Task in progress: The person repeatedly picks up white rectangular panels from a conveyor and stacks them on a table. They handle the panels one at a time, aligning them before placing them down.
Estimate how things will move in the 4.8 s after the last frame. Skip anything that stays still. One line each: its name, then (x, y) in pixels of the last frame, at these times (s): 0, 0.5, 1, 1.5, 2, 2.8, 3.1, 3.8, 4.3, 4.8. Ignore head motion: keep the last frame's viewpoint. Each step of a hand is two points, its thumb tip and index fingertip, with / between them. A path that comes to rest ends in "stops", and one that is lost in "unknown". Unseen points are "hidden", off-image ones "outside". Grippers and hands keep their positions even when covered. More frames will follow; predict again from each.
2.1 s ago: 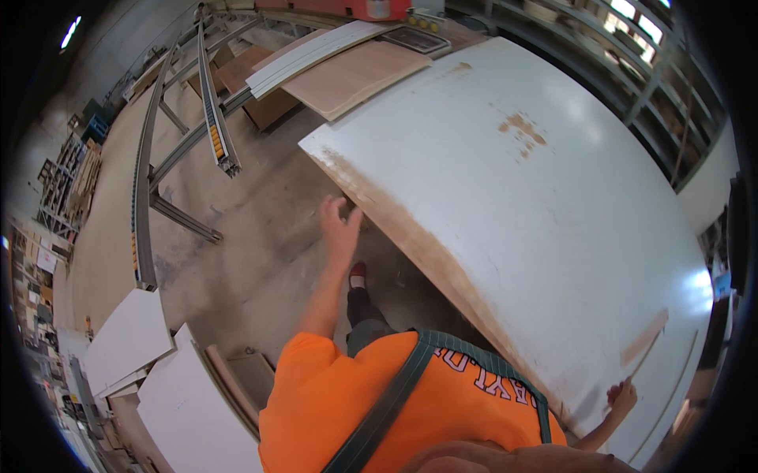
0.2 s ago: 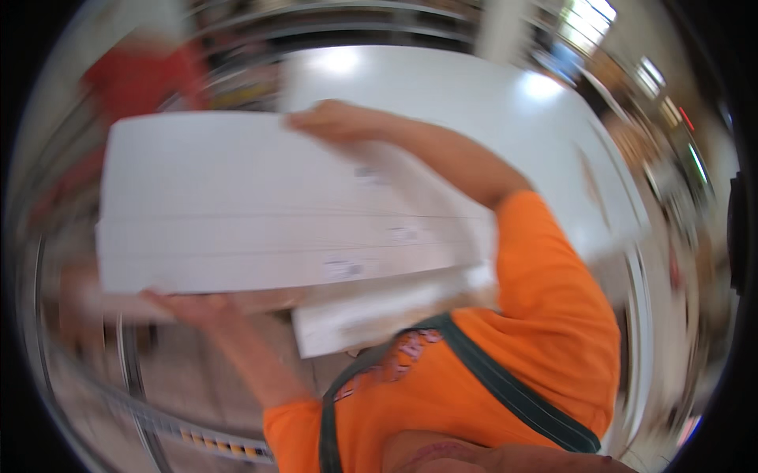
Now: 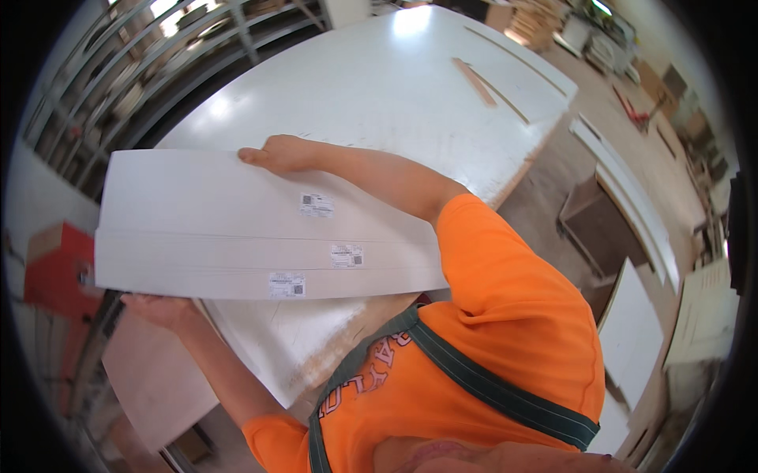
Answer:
wide long white panel: (267, 195) (390, 133) (431, 151) (437, 168) (439, 169) (451, 172) (467, 172) (466, 159) (459, 152) (459, 152)
narrow white strip: (272, 252) (377, 165) (402, 173) (411, 197) (415, 198) (424, 200) (420, 203) (420, 203) (426, 195) (443, 189)
narrow white strip: (270, 284) (365, 180) (417, 213) (417, 213) (417, 213) (417, 213) (417, 213) (417, 213) (423, 211) (435, 215)
wooden stick with blade: (475, 82) (475, 82) (475, 82) (495, 150) (509, 243) (576, 212) (578, 257) (587, 246) (507, 266) (572, 226)
left hand: (123, 295)/(131, 261) (253, 127)/(265, 123) (403, 150)/(387, 131) (407, 152)/(388, 132) (413, 155)/(395, 133) (438, 163)/(435, 140) (471, 160)/(465, 139) (458, 155)/(445, 127) (418, 171)/(387, 153) (437, 170)/(428, 147)
right hand: (243, 156)/(269, 168) (383, 100)/(395, 119) (458, 92)/(477, 81) (511, 117)/(512, 120) (548, 284)/(543, 277) (565, 273)/(568, 267) (527, 280)/(529, 280) (534, 281)/(537, 270) (545, 311)/(540, 300) (567, 304)/(568, 295)

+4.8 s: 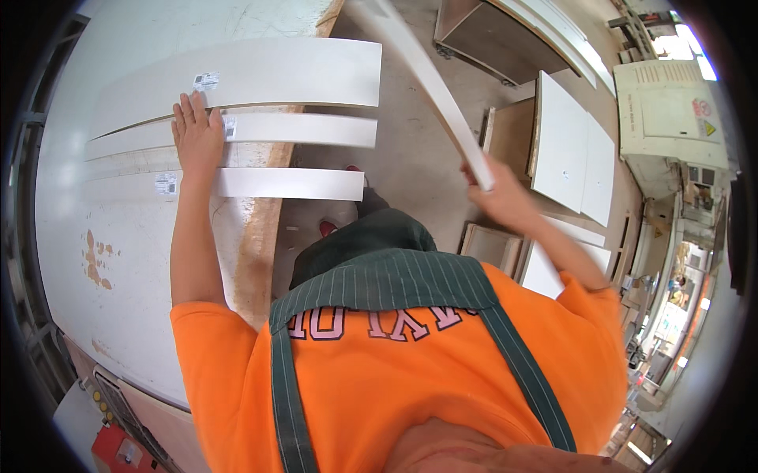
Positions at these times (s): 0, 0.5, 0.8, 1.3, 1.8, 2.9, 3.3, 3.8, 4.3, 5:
narrow white strip: (235, 128) (242, 122) (232, 148) (205, 176) (190, 210) outside (573, 46) (538, 23) (529, 31) (548, 39)
narrow white strip: (223, 182) (223, 182) (223, 182) (200, 227) (189, 229) outside (576, 47) (540, 23) (529, 32) (546, 40)
wooden stick with blade: (432, 85) (477, 120) outside (219, 9) stops
left hand: (217, 111)/(193, 93) (225, 111)/(201, 96) (222, 134)/(193, 123) (173, 210)/(150, 212) (146, 235)/(148, 222) (548, 1)/outside (569, 43)/(559, 26) outside (496, 7)/outside outside
right hand: (470, 188)/(468, 173) (399, 178)/(403, 169) (384, 51)/(402, 41) (295, 192)/(274, 151) (298, 250)/(268, 204) (545, 29)/(540, 15) (582, 35)/(576, 36) (566, 35)/(559, 37) (551, 41)/(545, 46) (541, 53)/(534, 55)

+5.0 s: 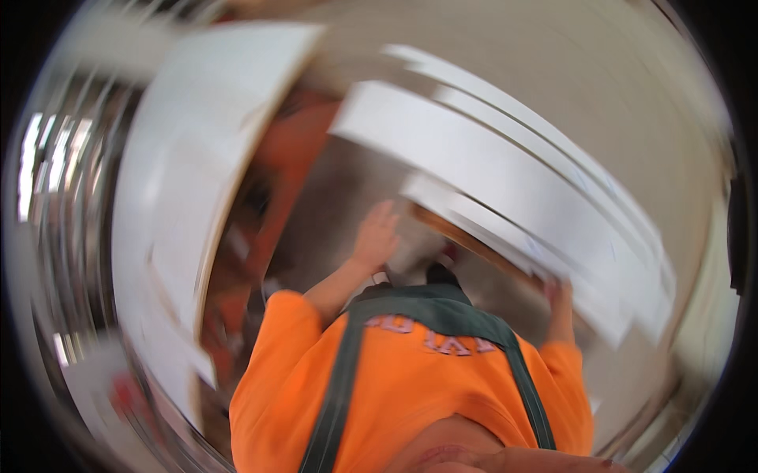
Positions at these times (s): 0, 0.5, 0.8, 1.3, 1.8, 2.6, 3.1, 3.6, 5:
square white panel: (178, 217) (178, 217) (178, 217) (203, 239) (195, 308) (369, 457) (444, 460) (525, 447) hidden
left hand: (392, 237)/(393, 217) (201, 343)/(193, 346) (195, 316)/(190, 312) (206, 297)/(212, 296) (234, 359)/(238, 353) (400, 439)/(398, 434) (476, 422)/(473, 417) (552, 409)/(551, 399) (232, 393)/(235, 391)
right hand: (561, 272)/(551, 269) (335, 226)/(340, 229) (220, 182)/(223, 165) (250, 182)/(268, 170) (201, 219)/(214, 214) (304, 460)/(300, 446) (404, 467)/(397, 454) (489, 463)/(479, 457) (209, 349)/(214, 348)

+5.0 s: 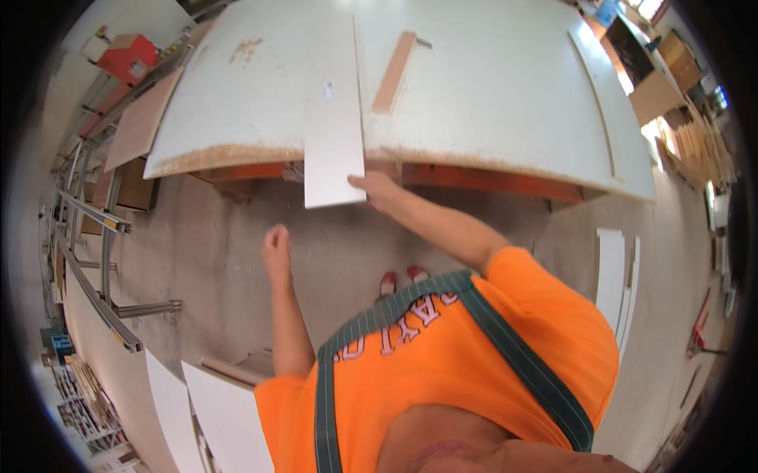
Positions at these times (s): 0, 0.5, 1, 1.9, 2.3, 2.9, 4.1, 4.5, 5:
wide long white panel: (334, 101) (368, 153) (529, 117) (607, 378) (593, 371) (603, 347) hidden hidden hidden
left hand: (282, 229)/(283, 228) (346, 119)/(364, 123) (518, 132)/(512, 131) (595, 293)/(602, 284) (535, 261)/(533, 251) (507, 270)/(503, 261) (333, 229)/(347, 237) (263, 203)/(276, 209) (205, 201)/(213, 207)
right hand: (348, 175)/(345, 180) (408, 243)/(418, 234) (473, 276)/(493, 249) (606, 384)/(605, 381) (593, 381)/(591, 380) (587, 375)/(578, 383) (314, 342)/(308, 340) (248, 267)/(243, 265) (182, 248)/(180, 243)

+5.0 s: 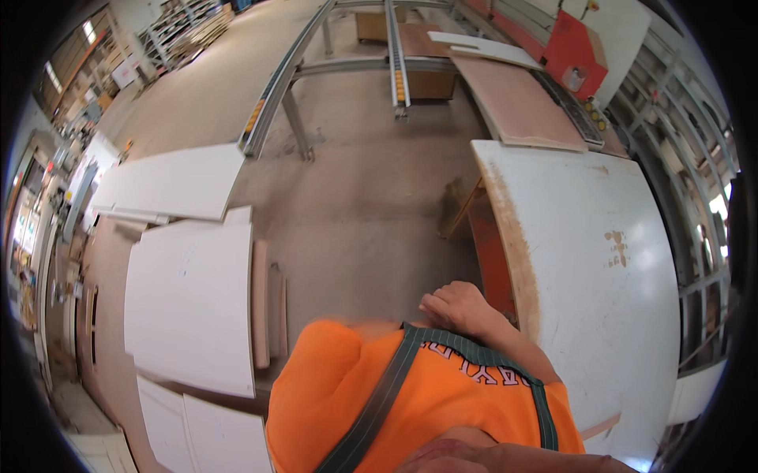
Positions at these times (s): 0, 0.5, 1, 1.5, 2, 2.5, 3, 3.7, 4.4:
long white board: (219, 221) (219, 221) (219, 221) (219, 221) (225, 224) (202, 237) (207, 245) (207, 245) hidden
large white panel: (172, 181) (172, 181) (172, 181) (172, 181) (172, 181) (172, 181) (204, 182) (182, 180) (220, 121)
left hand: (481, 304)/(475, 318) (496, 219)/(491, 231) (284, 198)/(284, 202) (220, 234)/(215, 231) (228, 304)/(211, 313) (230, 323)/(211, 328) (233, 328)/(214, 333) (230, 334)/(212, 337) (413, 154)/(411, 146)
right hand: (429, 308)/(436, 307) (524, 249)/(523, 249) (479, 231)/(479, 234) (311, 212)/(318, 220) (250, 221)/(261, 221) (252, 234)/(262, 235) (234, 189)/(238, 199) (234, 211)/(239, 217) (473, 203)/(471, 206)

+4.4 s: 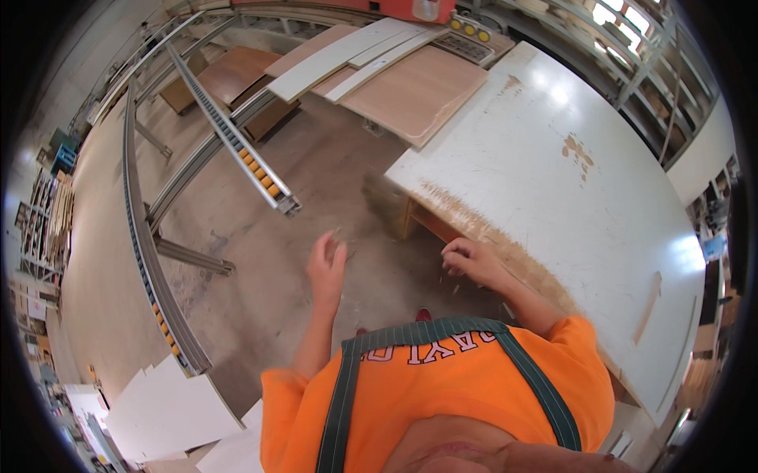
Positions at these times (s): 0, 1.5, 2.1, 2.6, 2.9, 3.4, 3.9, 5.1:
wooden stick with blade: (648, 307) (648, 307) (648, 307) (629, 331) (614, 347) (545, 374) (588, 381) (653, 342)
wide long white panel: (332, 57) (414, 94) (610, 255) (596, 300) (596, 300) (593, 305) (597, 302) (616, 331)
short white strip: (384, 46) (463, 116) (609, 274) (615, 298) (606, 306) (594, 316) (594, 317) (628, 310)
narrow white strip: (381, 64) (457, 101) (609, 245) (629, 280) (619, 292) (600, 301) (602, 303) (637, 261)
left hand: (340, 250)/(329, 238) (449, 142)/(460, 147) (567, 200)/(555, 216) (606, 265)/(613, 252) (598, 286)/(611, 271) (595, 288)/(608, 271) (594, 288)/(608, 270) (615, 304)/(623, 276)
right hand: (445, 257)/(443, 258) (437, 68)/(449, 75) (632, 230)/(621, 253) (640, 300)/(651, 310) (605, 355)/(605, 355) (527, 409)/(531, 402) (584, 432)/(581, 430) (637, 370)/(645, 372)

